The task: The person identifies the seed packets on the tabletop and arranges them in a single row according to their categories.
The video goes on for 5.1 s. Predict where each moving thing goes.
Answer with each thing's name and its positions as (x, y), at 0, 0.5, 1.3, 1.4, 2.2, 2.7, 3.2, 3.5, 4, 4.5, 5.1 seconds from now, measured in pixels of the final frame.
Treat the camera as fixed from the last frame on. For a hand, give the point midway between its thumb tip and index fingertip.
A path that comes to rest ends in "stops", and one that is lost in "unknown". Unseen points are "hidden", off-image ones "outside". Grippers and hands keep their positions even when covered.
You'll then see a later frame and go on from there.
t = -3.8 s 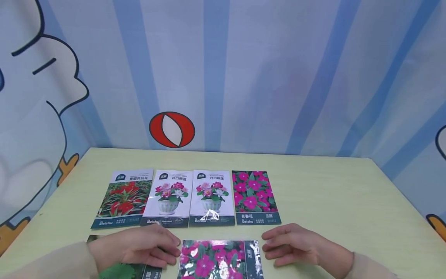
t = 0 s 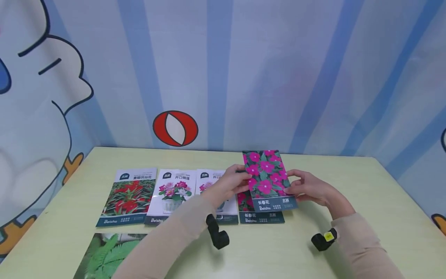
pink periwinkle flower seed packet: (268, 180) (288, 182) (297, 189) stops
left hand: (247, 169) (265, 172) (272, 176) (272, 176) (252, 164) (241, 164) (203, 173) (179, 178) (134, 201) (97, 222) (95, 234)
right hand: (278, 179) (295, 179) (302, 186) (302, 187) (307, 185) (298, 181) (283, 188) (273, 197) (255, 223) (233, 232) (191, 239)

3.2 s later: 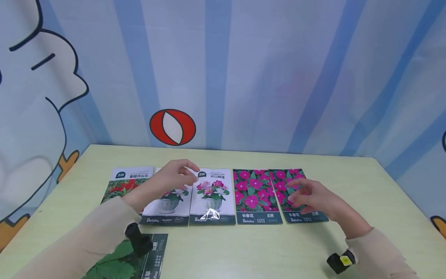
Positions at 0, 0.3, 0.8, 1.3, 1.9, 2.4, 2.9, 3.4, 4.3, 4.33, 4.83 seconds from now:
green mimosa leaf seed packet: (125, 262) (125, 262) (125, 262) (125, 262) (125, 262) (125, 262) (113, 257) (124, 254) (158, 236) (159, 233) (182, 203)
left hand: (201, 172) (176, 177) (130, 200) (92, 221) (90, 234) (95, 234) (94, 234) (112, 219) (145, 203) (146, 202) (168, 191)
right hand: (282, 188) (271, 197) (253, 224) (230, 233) (187, 240) (174, 237) (170, 237) (167, 245) (182, 228) (183, 226) (197, 201)

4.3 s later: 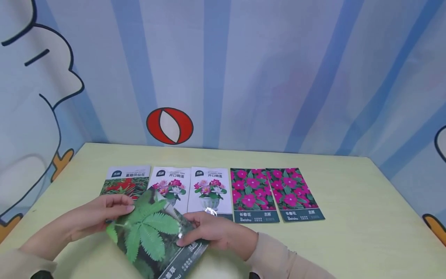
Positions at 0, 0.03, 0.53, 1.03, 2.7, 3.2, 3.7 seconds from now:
green mimosa leaf seed packet: (156, 235) (158, 232) (181, 202) (204, 188) (308, 170) (323, 179) hidden
left hand: (142, 202) (143, 201) (166, 190) (186, 178) (279, 162) (293, 170) unknown
right hand: (179, 227) (181, 225) (194, 200) (227, 187) unknown

